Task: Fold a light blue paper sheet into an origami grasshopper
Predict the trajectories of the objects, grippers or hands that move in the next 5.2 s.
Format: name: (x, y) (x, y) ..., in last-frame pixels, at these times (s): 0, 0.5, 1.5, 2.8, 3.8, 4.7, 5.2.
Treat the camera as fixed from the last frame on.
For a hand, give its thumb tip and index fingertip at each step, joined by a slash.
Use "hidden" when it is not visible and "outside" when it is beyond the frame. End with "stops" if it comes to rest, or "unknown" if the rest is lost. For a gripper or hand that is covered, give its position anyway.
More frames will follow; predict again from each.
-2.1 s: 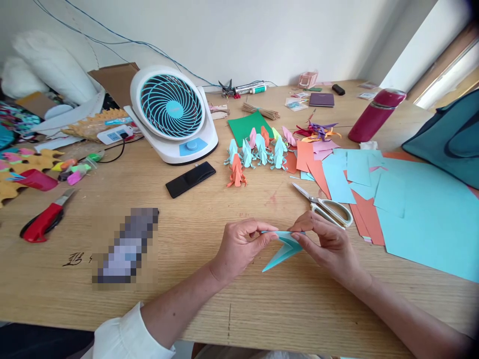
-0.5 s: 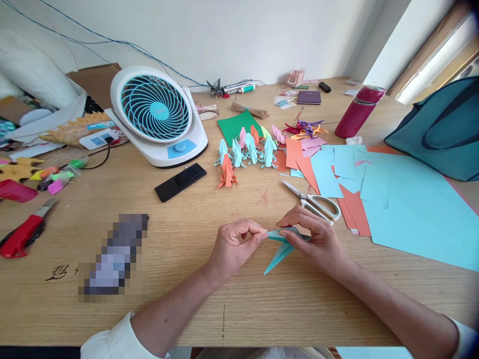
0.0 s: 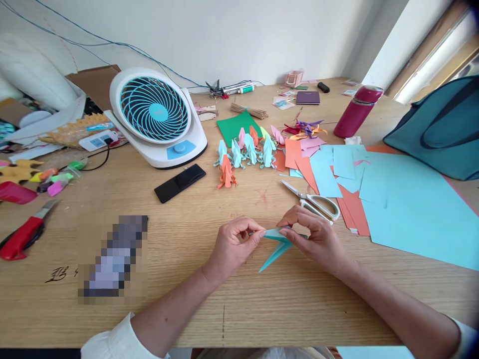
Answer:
light blue folded origami paper: (282, 242) (285, 239) (276, 228) (270, 250) (271, 245) (272, 241) (274, 249)
left hand: (264, 231)/(265, 239) (265, 235)/(267, 238) (276, 239)/(273, 245) (266, 240)/(270, 242) (256, 271)/(274, 259) unknown
right hand: (282, 229)/(281, 231) (285, 226)/(286, 232) (276, 227)/(280, 231) (270, 242)/(270, 239) (291, 280)/(272, 268) (298, 294)/(277, 275) (297, 290)/(278, 277)

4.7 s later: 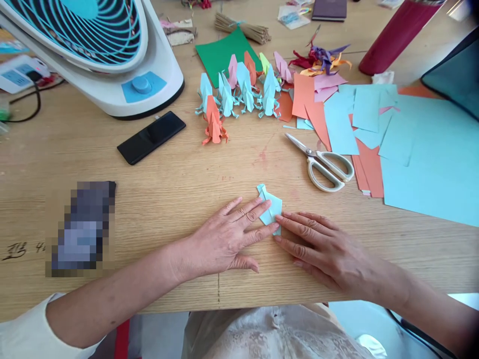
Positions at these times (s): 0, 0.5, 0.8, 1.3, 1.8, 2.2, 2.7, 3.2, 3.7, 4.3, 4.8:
light blue folded origami paper: (270, 207) (274, 216) (275, 216) (275, 211) (273, 211) (273, 215) (276, 231) hidden hidden (279, 235) (262, 225)
right hand: (298, 259)/(276, 243) (297, 257)/(276, 245) (298, 257)/(277, 244) (286, 251)/(270, 246) (278, 257)/(267, 247) (286, 263)/(273, 255) (284, 268)/(273, 247) (296, 300)/(281, 265) (357, 276)/(337, 250) (335, 214)/(321, 200) (267, 224)/(275, 211)

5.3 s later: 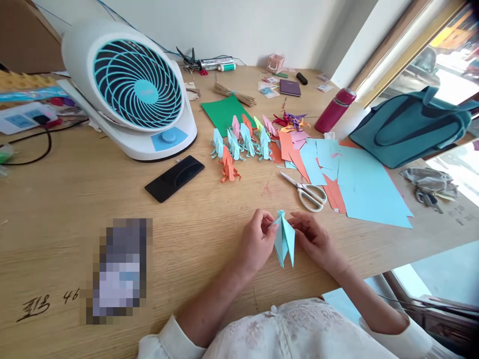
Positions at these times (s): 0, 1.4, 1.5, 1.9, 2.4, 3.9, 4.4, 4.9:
left hand: (275, 225)/(273, 225) (268, 242)/(279, 230) (266, 238)/(277, 230) (269, 238)/(278, 237) (273, 237)/(278, 236) (285, 260)/(286, 246) (287, 259)/(286, 238) (285, 260)/(284, 235)
right hand: (296, 231)/(293, 216) (291, 236)/(279, 230) (289, 237)/(277, 230) (290, 237)/(280, 237) (291, 235)/(284, 237) (282, 228)/(296, 233) (281, 226)/(285, 226) (279, 225)/(282, 224)

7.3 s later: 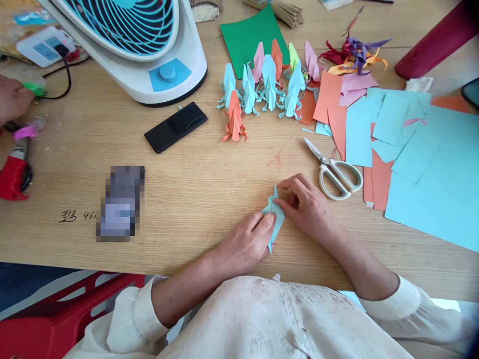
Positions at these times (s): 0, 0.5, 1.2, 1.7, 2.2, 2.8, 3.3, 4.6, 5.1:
left hand: (273, 242)/(277, 221) (274, 243)/(278, 219) (273, 242)/(276, 219) (273, 248)/(278, 218) (278, 252)/(278, 219) (263, 222)/(272, 221) (267, 210)/(260, 217) (257, 225)/(270, 215) (257, 234)/(270, 217)
right hand: (280, 198)/(278, 191) (293, 234)/(277, 221) (295, 231)/(278, 218) (281, 229)/(274, 203) (278, 215)/(273, 191) (287, 233)/(274, 224) (285, 241)/(269, 229) (282, 240)/(271, 226) (280, 239)/(273, 219)

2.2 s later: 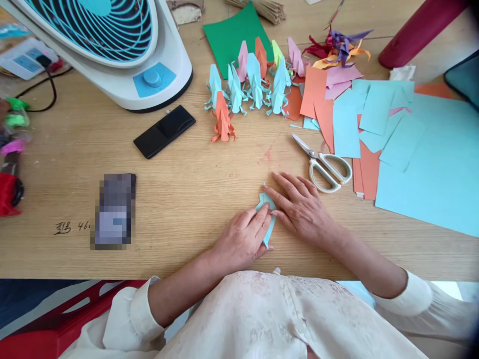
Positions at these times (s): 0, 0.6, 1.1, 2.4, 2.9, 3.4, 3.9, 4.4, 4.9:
light blue folded origami paper: (268, 213) (267, 218) (265, 215) (265, 213) (264, 213) (266, 216) (265, 218) (265, 213) (264, 201)
left hand: (273, 248)/(271, 216) (255, 220)/(264, 219) (259, 208)/(253, 216) (250, 224)/(262, 213) (251, 232)/(263, 214) (259, 256)/(265, 218) (260, 258)/(264, 219) (262, 261)/(264, 215) (275, 259)/(286, 210)
right hand: (271, 212)/(265, 189) (279, 229)/(267, 221) (279, 238)/(262, 227) (276, 236)/(264, 224) (274, 236)/(266, 217) (275, 236)/(266, 220) (279, 231)/(266, 218) (266, 243)/(263, 220) (262, 242)/(263, 223)

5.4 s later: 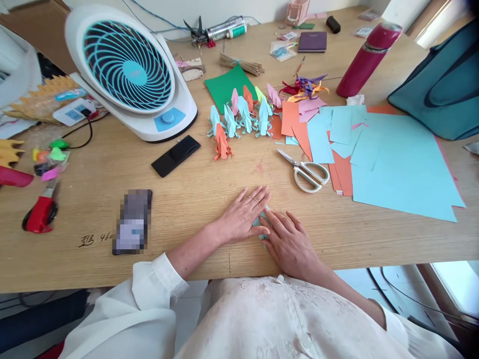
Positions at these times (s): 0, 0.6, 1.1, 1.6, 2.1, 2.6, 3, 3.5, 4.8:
light blue folded origami paper: (259, 219) (262, 217) (263, 220) (263, 221) (262, 220) (267, 228) (272, 204) (266, 194) (267, 192)
left hand: (273, 236)/(271, 196) (256, 229)/(267, 206) (253, 239)/(261, 214) (252, 244)/(260, 220) (256, 222)/(255, 213) (265, 221)/(260, 223) (278, 199)/(271, 194) (271, 194)/(261, 201) (270, 199)/(261, 204)
right hand: (265, 238)/(260, 223) (266, 239)/(260, 219) (269, 240)/(264, 218) (270, 239)/(266, 219) (271, 224)/(271, 209) (275, 222)/(278, 226) (278, 203)/(281, 207) (265, 181)/(271, 189) (266, 185)/(273, 193)

